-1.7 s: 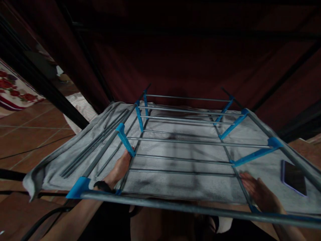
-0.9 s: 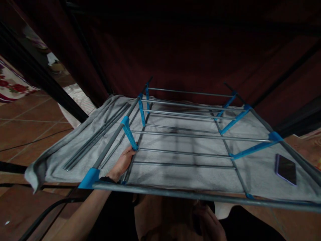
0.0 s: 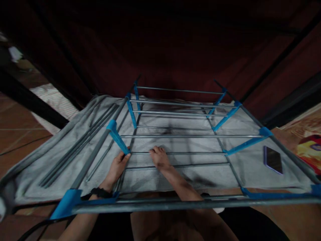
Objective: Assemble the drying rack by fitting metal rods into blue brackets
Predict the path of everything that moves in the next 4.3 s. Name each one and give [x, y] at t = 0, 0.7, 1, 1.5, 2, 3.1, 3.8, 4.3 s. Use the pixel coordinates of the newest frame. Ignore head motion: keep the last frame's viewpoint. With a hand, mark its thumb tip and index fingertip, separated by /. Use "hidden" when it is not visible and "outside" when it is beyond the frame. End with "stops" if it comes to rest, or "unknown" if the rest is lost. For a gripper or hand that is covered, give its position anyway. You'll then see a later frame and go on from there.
drying rack frame with blue brackets: [176, 139] [178, 141] [173, 138] [175, 138] [174, 138] [179, 139] [181, 142] [181, 142]
grey metal rod: [178, 166] [178, 166] [178, 166] [178, 166] [178, 166] [184, 164] [185, 201] [182, 228]
left hand: [130, 155]/[130, 151] [129, 158]/[130, 149] [129, 157]/[130, 149] [131, 156]/[129, 148] [131, 156]/[130, 148] [126, 155]/[130, 150] [108, 155]/[111, 151] [71, 202]/[85, 194]
right hand: [151, 155]/[149, 155] [149, 157]/[147, 155] [149, 156]/[148, 155] [147, 155]/[148, 155] [154, 159]/[151, 155] [181, 165]/[177, 166] [196, 195]/[185, 188] [193, 212]/[178, 204]

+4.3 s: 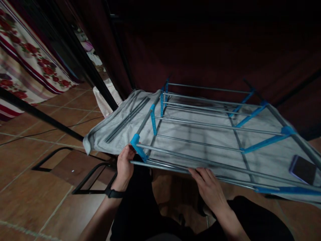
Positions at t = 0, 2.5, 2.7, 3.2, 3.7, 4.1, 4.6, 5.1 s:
grey metal rod: [193, 173] [201, 171] [202, 169] [198, 167] [199, 169] [199, 170] [199, 169] [201, 166]
left hand: [130, 146]/[135, 146] [154, 174]/[159, 165] [169, 167]/[177, 159] [181, 166]/[190, 164] [182, 168]/[192, 165] [180, 167]/[187, 164] [174, 165]/[177, 163] [206, 173]/[217, 172]
right hand: [201, 178]/[190, 170] [194, 169]/[192, 163] [193, 169]/[192, 163] [196, 169]/[193, 164] [214, 179]/[209, 170] [213, 180]/[207, 172] [218, 182]/[214, 176] [222, 179]/[218, 173]

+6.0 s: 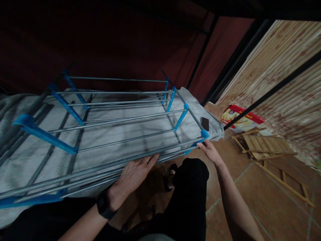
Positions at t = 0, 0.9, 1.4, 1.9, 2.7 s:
grey metal rod: [135, 164] [130, 164] stops
left hand: [142, 166]/[158, 154] [134, 167]/[151, 156] [133, 165]/[149, 157] [133, 166]/[149, 156] [132, 168]/[147, 158]
right hand: [198, 144]/[197, 144] [193, 148]/[192, 147] [192, 149]/[193, 150] [191, 148]/[190, 146] [192, 146]/[187, 143]

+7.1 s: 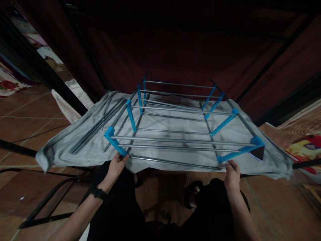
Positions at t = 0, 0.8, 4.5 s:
left hand: [128, 156]/[126, 154] [204, 171]/[209, 169] [182, 178]/[186, 178]

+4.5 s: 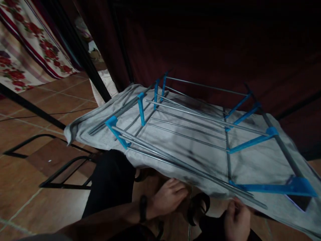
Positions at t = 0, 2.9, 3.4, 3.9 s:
grey metal rod: [201, 117] [244, 129] [192, 86] [191, 97]
right hand: [228, 203]/[229, 196] outside [200, 88]/[199, 87] [189, 95]/[188, 94]

